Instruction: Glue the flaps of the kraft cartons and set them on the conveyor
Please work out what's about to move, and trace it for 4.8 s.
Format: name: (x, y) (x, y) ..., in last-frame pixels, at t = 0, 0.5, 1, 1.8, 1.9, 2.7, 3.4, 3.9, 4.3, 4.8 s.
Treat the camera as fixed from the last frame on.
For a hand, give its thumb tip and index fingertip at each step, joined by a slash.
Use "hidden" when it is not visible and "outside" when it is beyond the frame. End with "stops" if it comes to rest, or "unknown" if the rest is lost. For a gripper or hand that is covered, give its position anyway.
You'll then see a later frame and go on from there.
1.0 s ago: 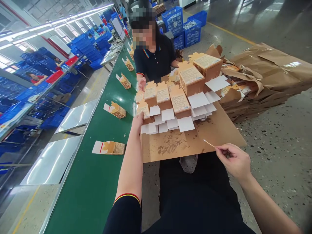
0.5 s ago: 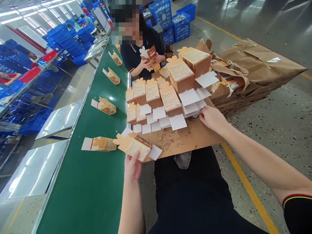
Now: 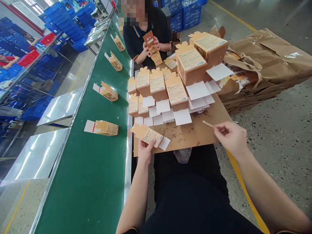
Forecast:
thin glue applicator stick: (209, 125) (171, 149) (182, 140) (190, 140) (187, 139) (206, 133) (189, 139) (179, 143) (171, 147) (185, 141)
kraft carton with white flaps: (148, 135) (151, 135) (156, 139) (96, 152) (97, 152) (102, 130) stops
kraft carton with white flaps: hidden hidden hidden (136, 99) (136, 99) (137, 121) (139, 142) (147, 137) (149, 135) (157, 138)
left hand: (154, 139)/(147, 134) (158, 140)/(148, 133) (165, 144)/(151, 137) (114, 147)/(96, 153) (112, 148)/(94, 155) unknown
right hand: (212, 128)/(210, 130) (175, 150)/(175, 156) (188, 143)/(187, 147) (196, 142)/(195, 147) (194, 141)/(194, 146) (212, 136)/(211, 139) (204, 110)/(203, 114) (187, 144)/(185, 147) (176, 147)/(177, 153) (190, 144)/(189, 148)

